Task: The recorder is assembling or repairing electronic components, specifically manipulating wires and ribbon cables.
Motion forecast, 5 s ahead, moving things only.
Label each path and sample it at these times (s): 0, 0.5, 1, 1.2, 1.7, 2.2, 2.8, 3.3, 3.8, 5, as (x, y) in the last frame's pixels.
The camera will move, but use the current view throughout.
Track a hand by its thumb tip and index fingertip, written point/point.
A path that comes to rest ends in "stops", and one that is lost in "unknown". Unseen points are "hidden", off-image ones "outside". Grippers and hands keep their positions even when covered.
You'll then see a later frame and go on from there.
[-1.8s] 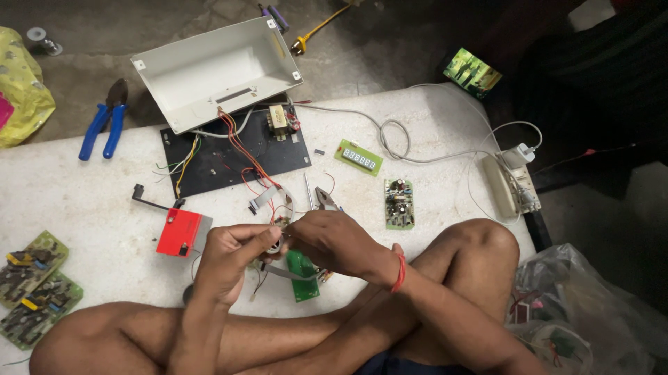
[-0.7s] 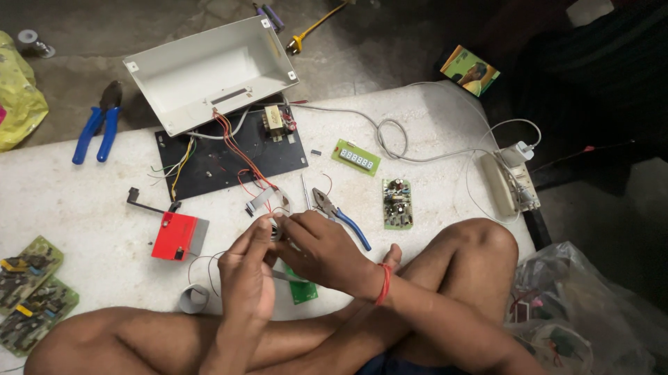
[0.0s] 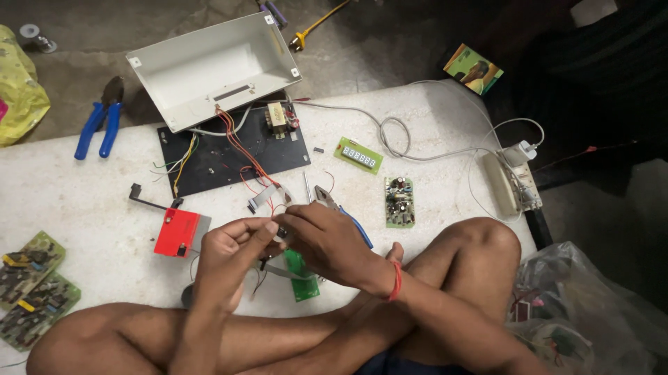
coiled grey ribbon cable: (280, 232) (280, 244) (274, 229) (270, 227) (204, 210) (161, 206) (159, 210) (286, 248) (160, 226) (37, 227)
left hand: (268, 228)/(274, 220) (276, 243)/(282, 233) (263, 230)/(267, 220) (261, 227)/(265, 217) (198, 212)/(200, 199) (147, 209)/(152, 200) (136, 223)/(141, 218) (276, 268)/(269, 242) (142, 230)/(152, 218) (21, 242)/(38, 237)
right hand: (291, 245)/(279, 215) (303, 253)/(271, 229) (290, 234)/(286, 209) (286, 235)/(282, 205) (325, 216)/(309, 191) (350, 172)/(348, 158) (375, 145)/(379, 142) (301, 259)/(271, 215) (334, 209)/(325, 195) (408, 135)/(400, 136)

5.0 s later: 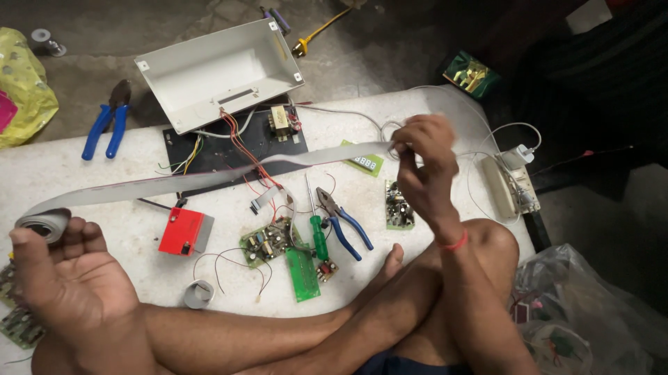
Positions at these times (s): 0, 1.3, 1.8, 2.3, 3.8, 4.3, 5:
coiled grey ribbon cable: (44, 226) (297, 228) (288, 224) (289, 222) (284, 226) stops
left hand: (26, 242)/(42, 237) (291, 242)/(285, 220) (279, 234)/(276, 215) (283, 231)/(281, 211) (281, 234)/(277, 219) (274, 231)/(272, 216) (270, 228)/(277, 216)
right hand: (409, 137)/(401, 138) (314, 222)/(308, 222) (299, 234)/(288, 216) (298, 229)/(289, 214) (297, 223)/(290, 219) (297, 223)/(285, 231) (290, 230)/(276, 239)

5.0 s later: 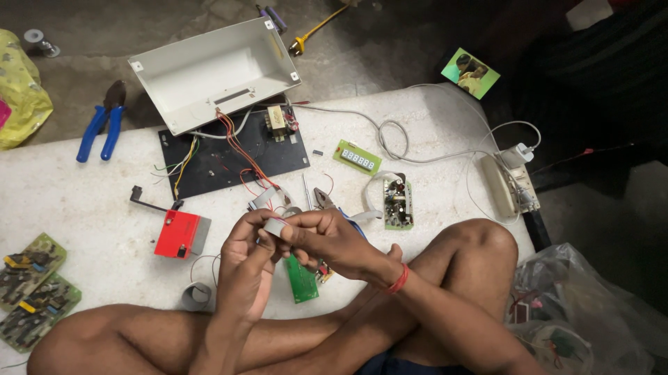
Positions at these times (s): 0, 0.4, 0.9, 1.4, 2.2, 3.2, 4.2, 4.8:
coiled grey ribbon cable: (277, 227) (287, 217) (279, 222) (276, 221) (282, 257) (286, 224) (292, 247) (300, 227)
left hand: (267, 230)/(275, 218) (263, 223)/(281, 220) (268, 226)/(276, 218) (266, 224)/(272, 217) (273, 255)/(277, 249) (282, 232)/(283, 222) (280, 247)/(285, 242) (294, 237)/(295, 223)
right hand: (288, 232)/(274, 241) (288, 232)/(286, 210) (286, 242)/(287, 214) (289, 240)/(281, 207) (296, 257)/(269, 237) (293, 242)/(297, 221) (297, 261)/(279, 236) (298, 245)/(314, 225)

